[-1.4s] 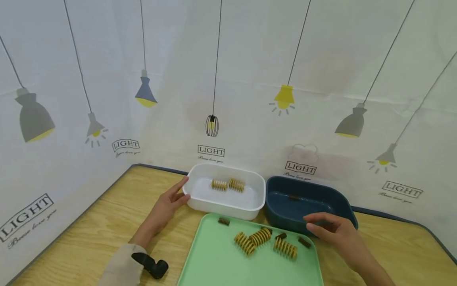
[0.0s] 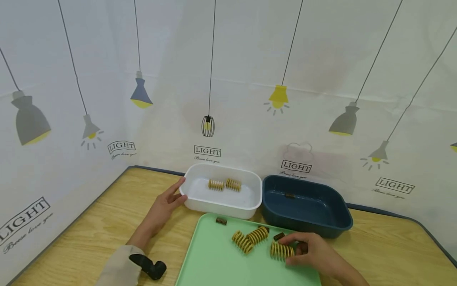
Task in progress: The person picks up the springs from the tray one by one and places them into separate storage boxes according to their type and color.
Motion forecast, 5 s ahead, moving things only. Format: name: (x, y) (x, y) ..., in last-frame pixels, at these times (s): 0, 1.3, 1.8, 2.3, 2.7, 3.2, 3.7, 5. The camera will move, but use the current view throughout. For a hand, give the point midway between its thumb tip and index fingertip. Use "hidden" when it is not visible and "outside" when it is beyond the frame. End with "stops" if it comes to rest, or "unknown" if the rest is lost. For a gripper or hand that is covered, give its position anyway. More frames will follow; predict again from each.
large yellow spring: (282, 251) (278, 250) (276, 231) (250, 208) (232, 198) (214, 191) (206, 192) (201, 191)
right hand: (280, 245) (275, 244) (271, 228) (248, 206) (231, 196) (213, 188) (205, 190) (203, 188)

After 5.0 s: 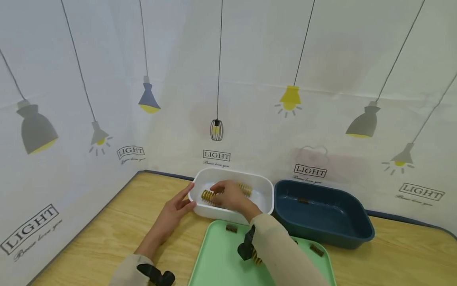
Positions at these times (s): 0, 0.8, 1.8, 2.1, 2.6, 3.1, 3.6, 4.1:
right hand: (212, 193) (222, 185) (278, 215) (299, 221) (308, 230) (316, 240) (310, 242) (309, 248)

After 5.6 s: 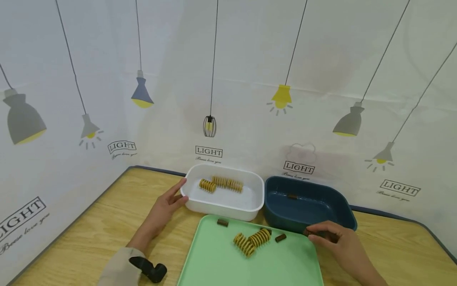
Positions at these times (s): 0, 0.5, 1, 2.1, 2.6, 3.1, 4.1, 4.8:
small brown spring: (308, 232) (308, 210) (307, 201) (302, 207) (303, 207) (304, 207) (303, 200) (303, 200)
right hand: (305, 227) (303, 209) (302, 200) (297, 207) (299, 207) (299, 203) (294, 212) (279, 234)

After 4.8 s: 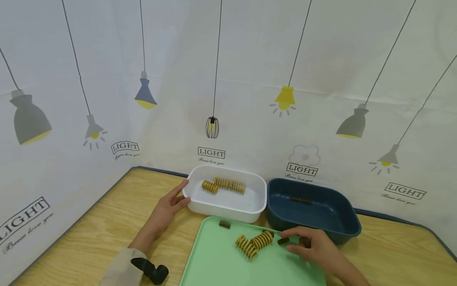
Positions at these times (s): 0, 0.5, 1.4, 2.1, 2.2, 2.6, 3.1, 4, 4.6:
small brown spring: (283, 241) (284, 241) (287, 248) (288, 252) (288, 252) (288, 252) (288, 249) (297, 213) (292, 203)
right hand: (282, 236) (282, 236) (284, 244) (285, 247) (285, 247) (285, 247) (285, 244) (292, 211) (288, 202)

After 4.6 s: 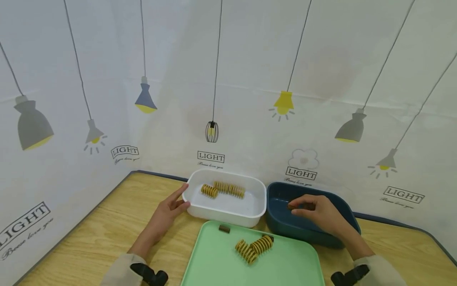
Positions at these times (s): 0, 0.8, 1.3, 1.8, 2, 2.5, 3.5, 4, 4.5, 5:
small brown spring: (292, 207) (285, 207) (283, 211) (282, 211) (282, 211) (282, 211) (281, 202) stops
right hand: (288, 206) (281, 205) (279, 210) (278, 210) (278, 210) (279, 208) (285, 200) (279, 215) (260, 240) (261, 242)

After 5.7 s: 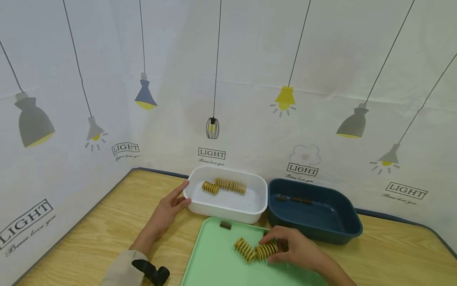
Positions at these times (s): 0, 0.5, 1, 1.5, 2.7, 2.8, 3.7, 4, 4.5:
large yellow spring: (266, 251) (267, 253) (268, 252) (273, 239) (253, 204) (249, 202) (231, 195) (229, 196) (228, 197)
right hand: (263, 245) (263, 248) (262, 248) (267, 235) (249, 201) (246, 199) (228, 193) stops

